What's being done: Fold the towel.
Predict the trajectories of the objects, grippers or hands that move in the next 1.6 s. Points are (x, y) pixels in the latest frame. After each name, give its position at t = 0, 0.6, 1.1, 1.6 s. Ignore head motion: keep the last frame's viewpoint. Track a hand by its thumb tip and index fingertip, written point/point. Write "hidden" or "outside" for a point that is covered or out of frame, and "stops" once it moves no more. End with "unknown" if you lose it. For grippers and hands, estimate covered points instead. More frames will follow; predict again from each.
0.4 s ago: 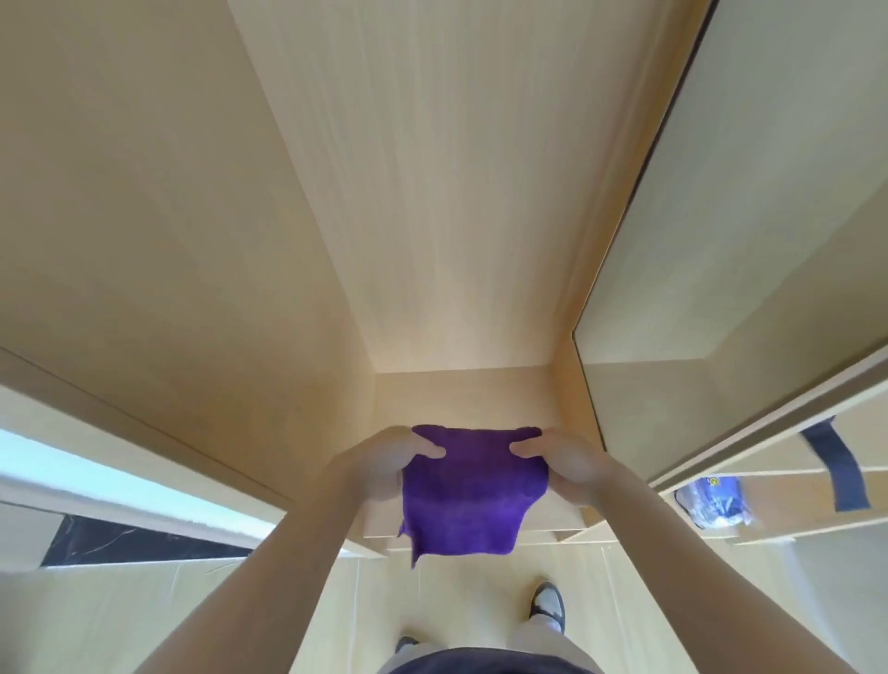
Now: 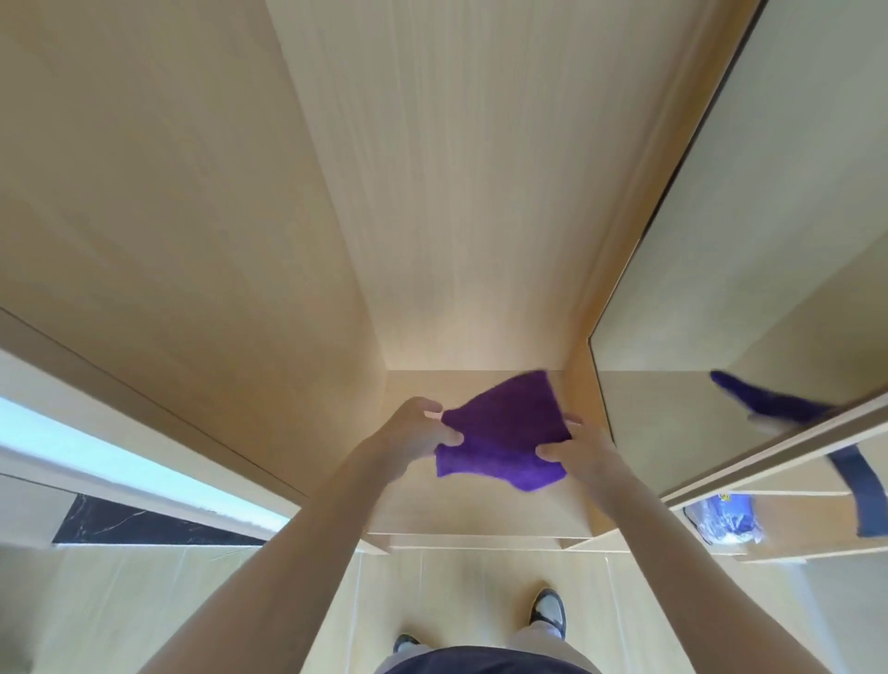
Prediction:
purple towel: (505, 432) (486, 339) (521, 422) (514, 395)
left hand: (455, 442)/(448, 418) (421, 321)/(414, 315) (498, 389)/(516, 391) (474, 388)/(483, 385)
right hand: (534, 458)/(552, 420) (548, 343)/(561, 344) (552, 394)/(533, 390) (558, 386)/(542, 371)

